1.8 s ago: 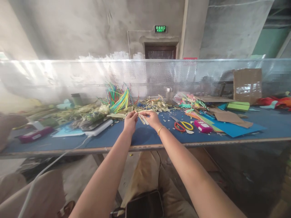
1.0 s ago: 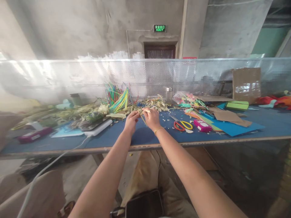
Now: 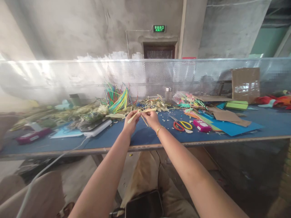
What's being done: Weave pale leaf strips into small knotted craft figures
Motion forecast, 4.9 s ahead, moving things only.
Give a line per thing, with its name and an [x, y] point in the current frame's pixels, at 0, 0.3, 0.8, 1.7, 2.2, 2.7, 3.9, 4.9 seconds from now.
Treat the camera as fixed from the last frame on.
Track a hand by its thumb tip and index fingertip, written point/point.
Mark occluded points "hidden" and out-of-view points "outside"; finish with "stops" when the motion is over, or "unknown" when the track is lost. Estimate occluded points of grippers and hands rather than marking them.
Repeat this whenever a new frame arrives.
pale woven leaf strips: [140, 113] [135, 113] [135, 114] [138, 114] [139, 115] [140, 115] [146, 120] [141, 116]
left hand: [141, 114]/[139, 112] [136, 112]/[133, 112] [134, 112]/[133, 113] [140, 114]/[136, 114] [140, 114]/[136, 113] [141, 115]/[137, 114] [146, 121]/[146, 121] [144, 116]/[141, 117]
right hand: [141, 113]/[142, 115] [142, 115]/[140, 113] [140, 118]/[138, 115] [141, 115]/[142, 120] [142, 116]/[143, 119] [142, 114]/[142, 118] [152, 108]/[152, 110] [144, 112]/[145, 116]

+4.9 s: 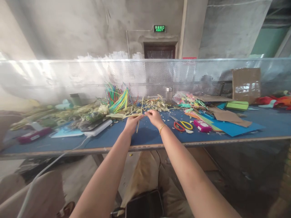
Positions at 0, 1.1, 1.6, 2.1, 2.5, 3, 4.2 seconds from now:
right hand: [145, 112]/[146, 116] [138, 117]/[141, 121] [139, 118]/[142, 124] [141, 122]/[143, 127] [147, 112]/[146, 116] [145, 115]/[146, 119] [145, 116]/[146, 119]

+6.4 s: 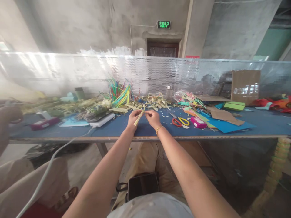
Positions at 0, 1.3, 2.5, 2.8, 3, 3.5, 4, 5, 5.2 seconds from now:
left hand: [144, 114]/[142, 112] [145, 112]/[145, 114] [145, 113]/[145, 117] [146, 115]/[145, 119] [147, 115]/[146, 119] [144, 114]/[143, 114] stops
right hand: [146, 115]/[144, 113] [145, 112]/[143, 111] [145, 111]/[145, 114] [147, 111]/[147, 113] [147, 111]/[148, 113] [149, 111]/[148, 110] [146, 111]/[146, 113] [151, 108]/[149, 111] [155, 108]/[149, 110]

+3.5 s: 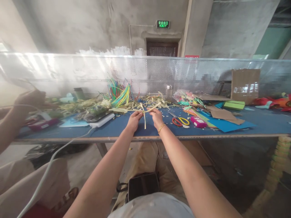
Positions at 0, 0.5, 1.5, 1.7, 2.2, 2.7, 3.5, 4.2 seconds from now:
right hand: [149, 111]/[148, 110] [146, 110]/[145, 113] [151, 108]/[149, 110] [155, 108]/[149, 110] [146, 111]/[147, 113] [152, 106]/[151, 109] [146, 111]/[147, 112] [146, 112]/[148, 113]

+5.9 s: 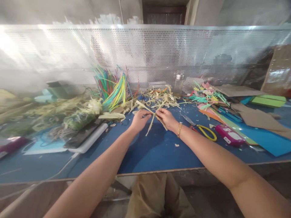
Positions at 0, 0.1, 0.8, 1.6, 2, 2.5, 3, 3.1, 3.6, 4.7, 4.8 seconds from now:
pale woven leaf strips: [154, 114] [154, 114] [152, 114] [154, 114] [152, 116] [148, 113] [150, 112] [149, 113] [144, 109] [147, 111] [147, 111]
left hand: [152, 116]/[153, 115] [151, 115]/[152, 114] [155, 116]/[154, 115] [156, 116]/[157, 116] [156, 116]/[155, 118] [152, 114]/[150, 116] [154, 115]/[152, 118] [153, 115]/[152, 118] [147, 109]/[145, 110] [151, 112]/[148, 112] [152, 112]/[148, 113]
right hand: [155, 112]/[158, 115] [155, 111]/[158, 114] [153, 112]/[155, 116] [156, 113]/[157, 115] [154, 113]/[155, 116] [151, 119]/[152, 118] [153, 119]/[152, 123] [153, 120]/[152, 124] [154, 117]/[152, 120] stops

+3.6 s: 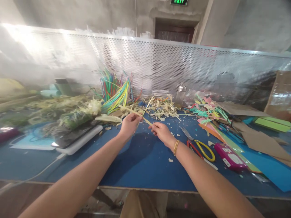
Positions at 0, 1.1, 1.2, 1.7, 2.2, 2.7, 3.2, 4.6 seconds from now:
left hand: [145, 117]/[142, 117] [148, 121]/[145, 121] [149, 121]/[145, 121] [150, 123]/[147, 122] [147, 121]/[144, 121] [146, 121]/[142, 118] [137, 119]/[135, 114] [145, 121]/[144, 119]

